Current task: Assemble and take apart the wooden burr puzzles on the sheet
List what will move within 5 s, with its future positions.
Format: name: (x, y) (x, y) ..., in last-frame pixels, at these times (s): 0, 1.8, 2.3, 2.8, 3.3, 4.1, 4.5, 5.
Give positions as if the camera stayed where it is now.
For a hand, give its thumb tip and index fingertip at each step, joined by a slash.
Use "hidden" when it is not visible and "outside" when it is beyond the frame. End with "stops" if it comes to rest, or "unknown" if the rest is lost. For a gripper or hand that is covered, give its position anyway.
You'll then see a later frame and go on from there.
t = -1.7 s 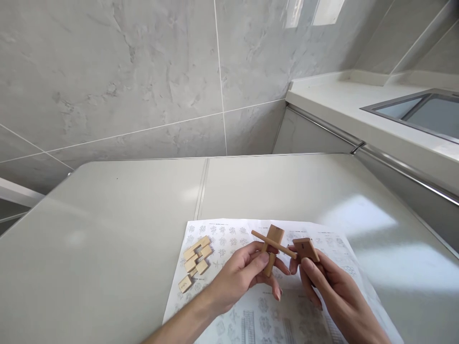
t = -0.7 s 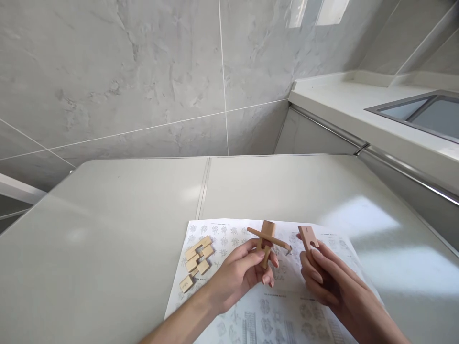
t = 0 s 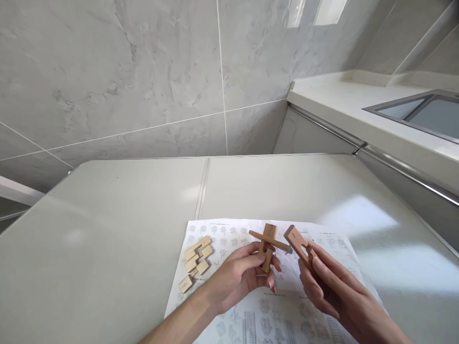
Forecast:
dark wooden two-plank cross: (269, 244) hidden (279, 265) (282, 272) (283, 275) (279, 267) stops
dark slotted wooden plank: (298, 246) (279, 266) (282, 276) (285, 286) (285, 289) (288, 263) (287, 261) (293, 262)
right hand: (310, 255)/(294, 251) (293, 272)/(292, 295) (295, 283)/(297, 304) (297, 295)/(307, 319) (295, 299)/(308, 325) (296, 269)/(290, 289) (298, 271)/(287, 253) (302, 272)/(296, 264)

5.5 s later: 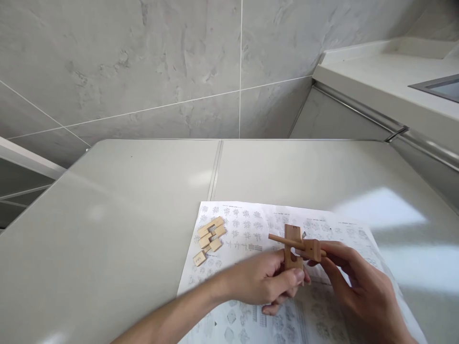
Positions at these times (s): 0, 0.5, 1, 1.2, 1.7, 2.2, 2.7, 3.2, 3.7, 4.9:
dark wooden two-plank cross: (293, 247) (294, 246) (296, 249) (295, 247) (295, 247) (297, 248) (298, 250) (300, 250) (299, 249) (312, 255)
dark slotted wooden plank: (311, 250) (311, 251) (314, 256) (313, 256) (314, 254) (317, 257) (320, 261) (320, 262) (319, 260) (324, 269)
left hand: (305, 277)/(301, 287) (305, 273)/(301, 283) (313, 280)/(303, 291) (311, 278)/(304, 290) (313, 280)/(304, 290) (313, 277)/(303, 289) (311, 277)/(300, 289) (314, 276)/(298, 290) (311, 275)/(297, 288) (327, 285)/(320, 290)
right hand: (319, 258)/(312, 252) (324, 257)/(316, 252) (327, 258)/(316, 256) (324, 259)/(317, 257) (319, 260)/(312, 252) (324, 258)/(309, 243) (322, 262)/(316, 245) (321, 264)/(301, 245) (321, 262)/(306, 241) (328, 273)/(303, 236)

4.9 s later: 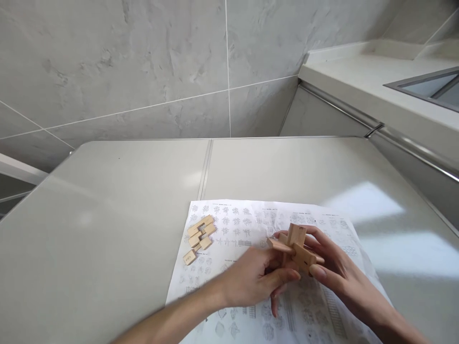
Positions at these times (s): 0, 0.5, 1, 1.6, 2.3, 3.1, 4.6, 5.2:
dark wooden two-plank cross: (293, 247) (322, 215) (334, 205) (336, 202) (334, 197) (323, 192) stops
dark slotted wooden plank: (304, 260) (335, 218) (340, 200) (337, 200) (330, 197) (317, 191) stops
light notched wooden block: (201, 226) (201, 226) (201, 226) (201, 226) (201, 226) (201, 226) (211, 230) (210, 220)
light notched wooden block: (202, 235) (202, 235) (202, 235) (202, 235) (202, 235) (202, 235) (242, 226) (234, 218)
left hand: (306, 275)/(302, 280) (301, 271)/(300, 273) (296, 271)/(297, 279) (294, 269)/(298, 279) (273, 275)/(280, 282) (177, 251)/(184, 224) (225, 253)/(222, 217) (222, 245)/(218, 213)
right hand: (307, 263)/(288, 230) (343, 214)/(315, 210) (327, 212)/(349, 197) (332, 205)/(340, 201) (332, 204)/(334, 192) (333, 223)/(328, 207) (242, 211)/(241, 235) (243, 215)/(234, 222)

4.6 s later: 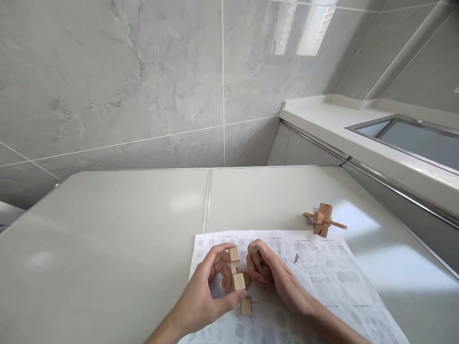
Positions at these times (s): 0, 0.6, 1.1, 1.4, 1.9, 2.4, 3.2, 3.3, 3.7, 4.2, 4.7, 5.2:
light notched wooden block: (236, 269) (237, 260) (220, 250) (220, 250) (220, 250) (220, 250) (220, 250) (220, 250) (220, 250) (220, 250) (220, 250) (217, 258)
light notched wooden block: (260, 261) (249, 252) (249, 253) (255, 246) (248, 250) (237, 267) (232, 276) (231, 278) (231, 278) (240, 272) (241, 277) (212, 256)
light notched wooden block: (245, 293) (245, 293) (245, 293) (245, 293) (226, 267) (232, 270) (232, 272) (231, 272) (233, 271) (247, 272) (248, 281) (220, 254)
left hand: (244, 293)/(236, 251) (239, 284)/(231, 246) (232, 286)/(233, 244) (252, 323)/(248, 270) (233, 282)/(225, 245) (240, 290)/(232, 249) (238, 293)/(236, 251) (237, 293)/(236, 251) (234, 292)/(234, 247) (234, 277)/(237, 270) (242, 290)/(239, 285) (213, 256)/(224, 260)
right hand: (258, 244)/(259, 270) (260, 248)/(248, 256) (261, 244)/(249, 253) (265, 238)/(252, 245) (257, 254)/(247, 246) (247, 270)/(242, 264) (244, 279)/(243, 280) (243, 282)/(242, 280) (243, 282)/(241, 282) (237, 294)/(249, 265) (235, 297)/(249, 274) (240, 295)/(233, 277)

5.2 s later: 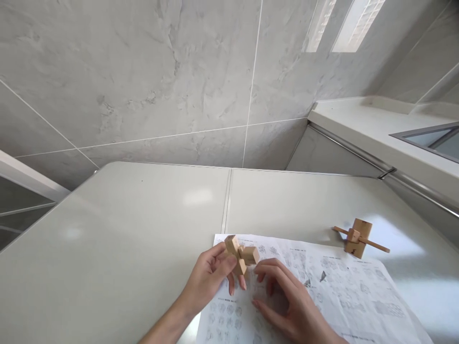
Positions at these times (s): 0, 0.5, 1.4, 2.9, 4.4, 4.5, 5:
light notched wooden block: (244, 257) (245, 266) (263, 278) (267, 290) (263, 274) stops
light notched wooden block: (235, 255) (229, 246) (239, 261) (246, 267) stops
light notched wooden block: (245, 254) (238, 244) (240, 274) (245, 278) (251, 276) stops
left hand: (239, 255)/(247, 261) (231, 244)/(235, 252) (235, 247)/(245, 256) (250, 260)/(252, 269) (266, 299)/(258, 257) (268, 303)/(258, 258) (268, 304)/(258, 260)
right hand: (259, 299)/(254, 279) (253, 299)/(245, 291) (261, 279)/(254, 277) (259, 297)/(262, 291) (267, 281)/(261, 274) stops

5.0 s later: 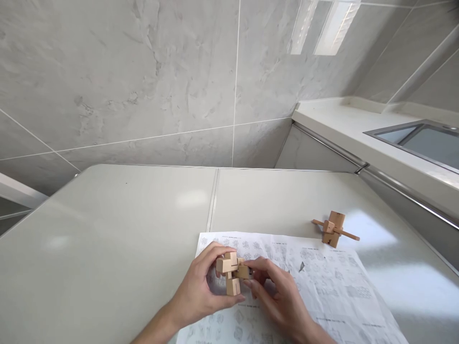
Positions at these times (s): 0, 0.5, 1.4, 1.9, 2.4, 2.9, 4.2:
light notched wooden block: (241, 272) (242, 272) (241, 281) (242, 282) (244, 295) (243, 293) (320, 248)
light notched wooden block: (225, 267) (225, 267) (228, 275) (225, 276) (227, 288) (226, 285) (312, 241)
light notched wooden block: (232, 274) (232, 274) (236, 281) (235, 284) (237, 292) (236, 287) (316, 248)
left hand: (246, 299)/(238, 258) (246, 300)/(239, 259) (246, 305)/(243, 264) (247, 322)/(244, 264) (248, 330)/(249, 272) (246, 314)/(247, 266) (236, 289)/(242, 261)
right hand: (250, 279)/(242, 270) (251, 274)/(241, 268) (249, 285)/(241, 279) (245, 280)/(239, 279) (248, 284)/(244, 295) (247, 277)/(243, 291) (327, 262)/(335, 254)

